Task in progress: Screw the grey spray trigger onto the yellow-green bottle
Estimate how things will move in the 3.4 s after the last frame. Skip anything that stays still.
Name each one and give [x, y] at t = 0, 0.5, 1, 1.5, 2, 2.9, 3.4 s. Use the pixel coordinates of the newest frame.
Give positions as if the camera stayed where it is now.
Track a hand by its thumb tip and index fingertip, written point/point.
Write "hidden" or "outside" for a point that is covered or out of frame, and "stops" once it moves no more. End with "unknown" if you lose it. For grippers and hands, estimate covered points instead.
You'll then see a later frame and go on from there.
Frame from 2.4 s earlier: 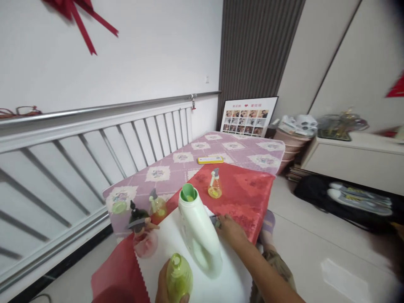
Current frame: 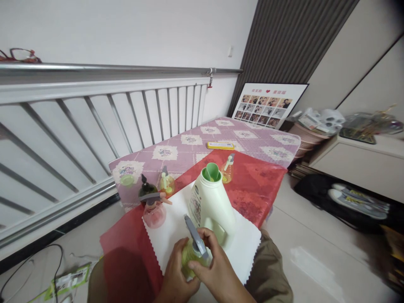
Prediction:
grey spray trigger: [196, 237] [202, 244] [203, 246] [207, 245] [206, 248] [201, 244] [200, 246]
right hand: [195, 263]/[196, 236] [200, 254]/[196, 250] [202, 256]/[193, 247] [199, 255]/[195, 249] [202, 259]/[201, 253] [205, 263]/[195, 250] [206, 264]/[194, 250]

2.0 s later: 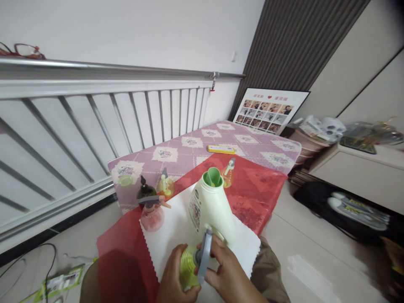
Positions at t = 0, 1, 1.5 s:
right hand: [200, 266]/[199, 260] [203, 270]/[193, 256] [204, 271]/[191, 256]

